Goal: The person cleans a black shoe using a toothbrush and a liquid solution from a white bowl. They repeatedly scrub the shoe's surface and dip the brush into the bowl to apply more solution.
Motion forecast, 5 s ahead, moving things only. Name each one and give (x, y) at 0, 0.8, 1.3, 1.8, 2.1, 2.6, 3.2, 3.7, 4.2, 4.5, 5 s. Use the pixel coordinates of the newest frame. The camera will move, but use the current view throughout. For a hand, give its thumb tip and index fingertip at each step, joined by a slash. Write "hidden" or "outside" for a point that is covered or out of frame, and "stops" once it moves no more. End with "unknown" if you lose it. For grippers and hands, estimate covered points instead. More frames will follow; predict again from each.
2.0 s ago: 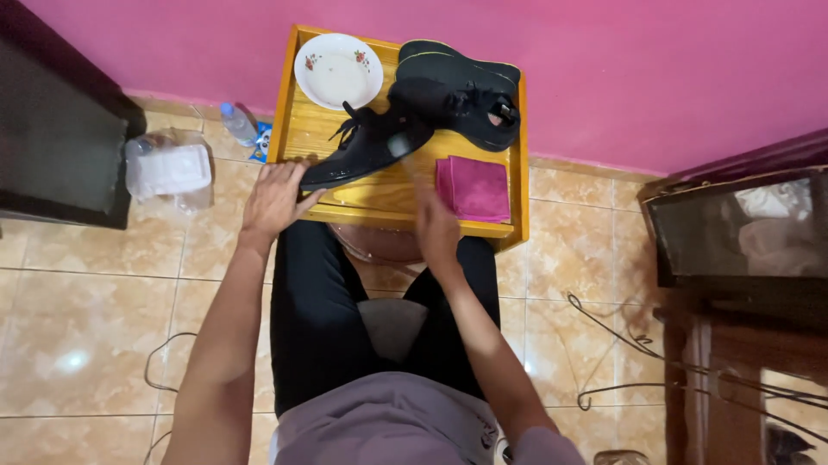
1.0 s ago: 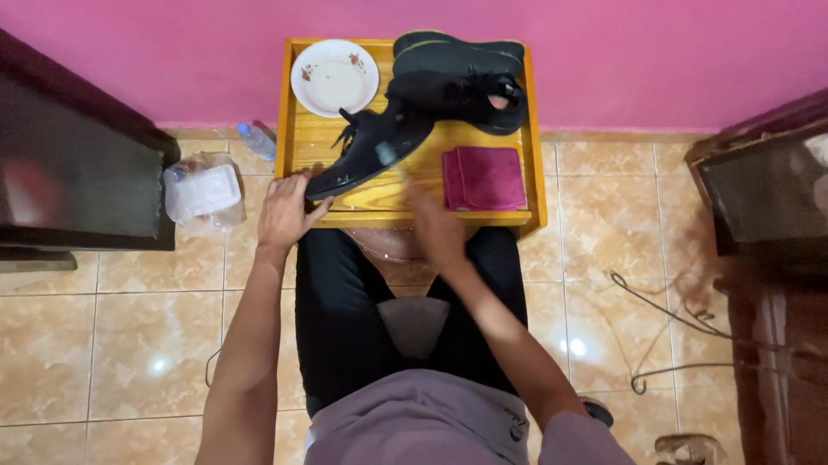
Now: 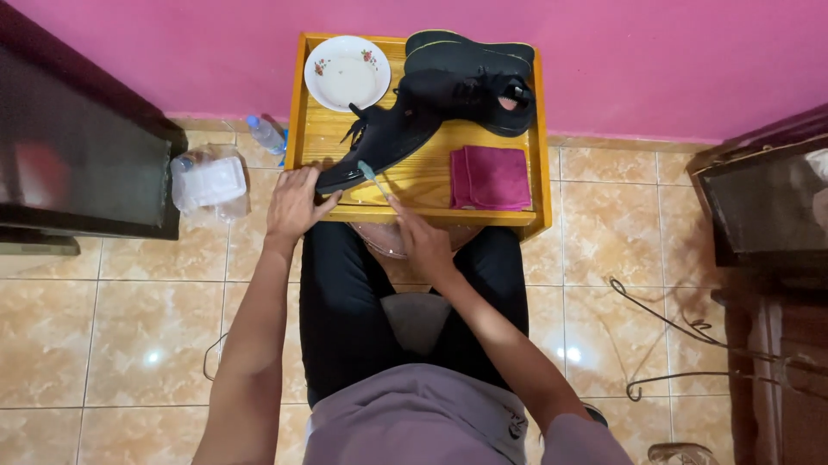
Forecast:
black lace-up shoe: (380, 145) (376, 143) (376, 145) (378, 146) (380, 144) (392, 147) (397, 160) (392, 158) stops
toothbrush: (386, 195) (369, 197) (323, 219) (381, 185) (408, 181) (465, 157) (458, 185) (400, 203) (436, 191) (381, 207) (404, 202)
left hand: (342, 192)/(322, 167) (337, 192)/(311, 165) (338, 196)/(306, 161) (341, 192)/(332, 164) (339, 194)/(335, 169) (343, 193)/(343, 164) (342, 195)/(346, 172) (336, 194)/(336, 162) (336, 192)/(333, 162) (336, 193)/(333, 162) (337, 195)/(324, 164)
right hand: (395, 219)/(388, 207) (373, 224)/(371, 200) (332, 240)/(322, 216) (390, 209)/(381, 186) (413, 205)/(407, 188) (470, 179)/(466, 161) (457, 207)/(457, 185) (408, 232)/(403, 211) (437, 219)/(439, 194) (387, 234)/(384, 207) (408, 228)/(407, 200)

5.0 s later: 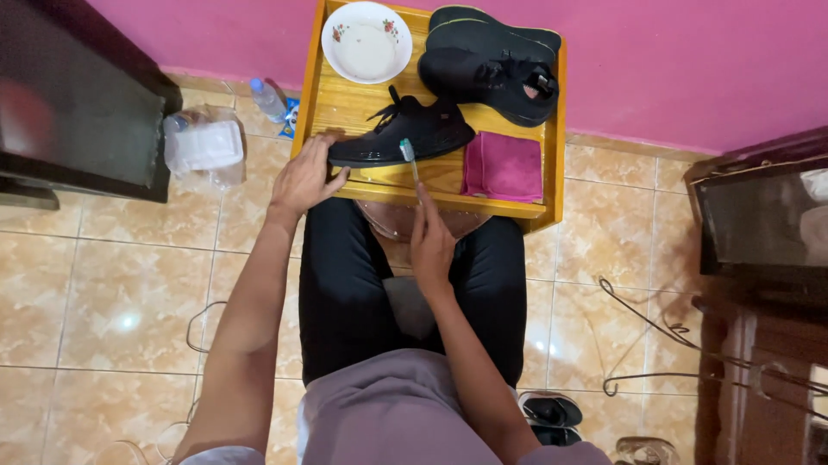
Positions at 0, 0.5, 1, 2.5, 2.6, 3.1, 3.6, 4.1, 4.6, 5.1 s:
toothbrush: (418, 182) (363, 187) (365, 188) (476, 160) (432, 177) (456, 170) (435, 173) (420, 182) (420, 184) (477, 160)
left hand: (347, 170)/(336, 136) (349, 172)/(332, 129) (347, 171)/(332, 138) (359, 170)/(338, 149) stops
right hand: (420, 209)/(421, 180) (368, 214)/(366, 188) (376, 218)/(373, 194) (477, 189)/(477, 164) (436, 208)/(431, 182) (458, 201)/(460, 180) (433, 200)/(436, 179) (419, 208)/(421, 186) (423, 213)/(422, 189) (476, 186)/(477, 161)

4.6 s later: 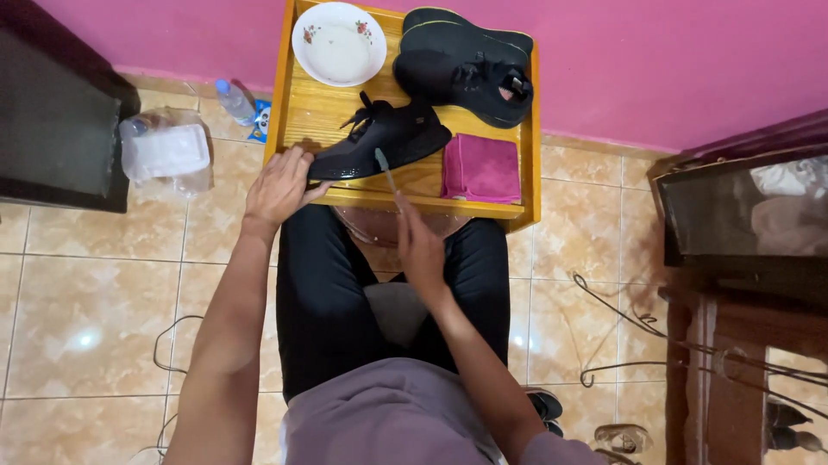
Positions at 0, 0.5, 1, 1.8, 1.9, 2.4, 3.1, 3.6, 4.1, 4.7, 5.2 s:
toothbrush: (395, 189) (452, 163) (373, 191) (388, 60) (384, 59) (381, 51) (390, 47) (404, 62) (421, 148) (369, 182) (413, 170)
right hand: (399, 218)/(396, 194) (451, 190)/(452, 164) (378, 224)/(379, 197) (397, 72)/(406, 71) (391, 67)/(396, 64) (388, 56)/(395, 60) (402, 51)/(406, 54) (411, 66)/(415, 68) (429, 176)/(427, 169) (377, 213)/(371, 200) (418, 196)/(413, 185)

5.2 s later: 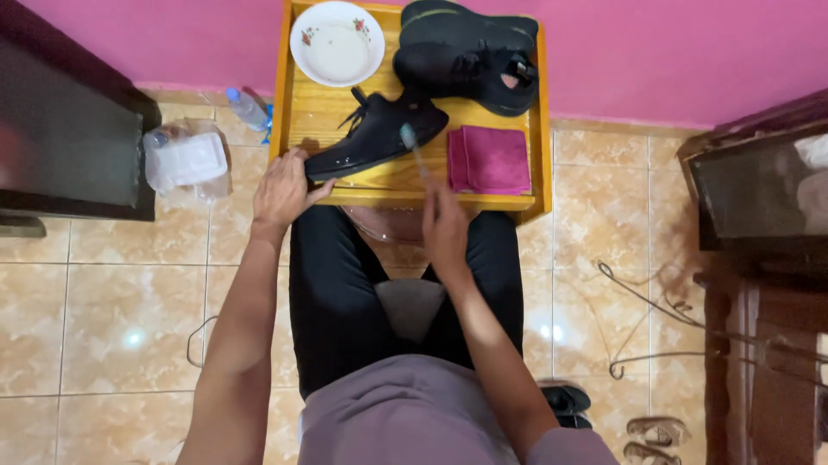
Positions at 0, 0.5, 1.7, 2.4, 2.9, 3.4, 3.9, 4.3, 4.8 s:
toothbrush: (422, 168) (457, 141) (369, 194) (338, 197) (350, 193) (326, 205) (415, 169) (436, 157) (388, 181)
left hand: (336, 178)/(307, 154) (338, 176)/(310, 155) (334, 183)/(309, 154) (330, 177)/(313, 140) (326, 179)/(291, 138) (329, 181)/(294, 141) (325, 183)/(305, 155) stops
right hand: (428, 194)/(422, 184) (459, 163)/(455, 148) (379, 224)/(371, 201) (345, 225)/(339, 202) (358, 225)/(351, 205) (336, 234)/(329, 214) (416, 190)/(415, 185) (437, 183)/(436, 164) (396, 209)/(393, 195)

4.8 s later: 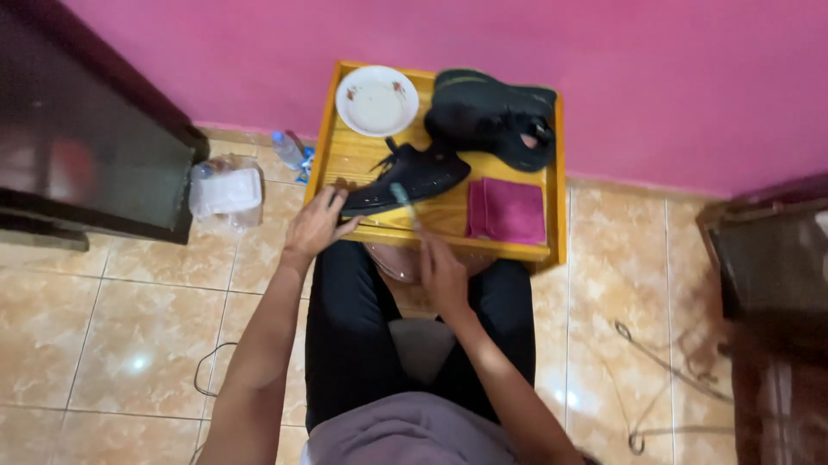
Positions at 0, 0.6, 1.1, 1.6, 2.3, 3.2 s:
toothbrush: (415, 222) (469, 204) (425, 225) (415, 206) (423, 119) (419, 117)
right hand: (421, 248)/(419, 235) (469, 227)/(469, 216) (424, 246)/(424, 231) (419, 228)/(418, 214) (430, 125)/(432, 124) (426, 122)/(428, 121)

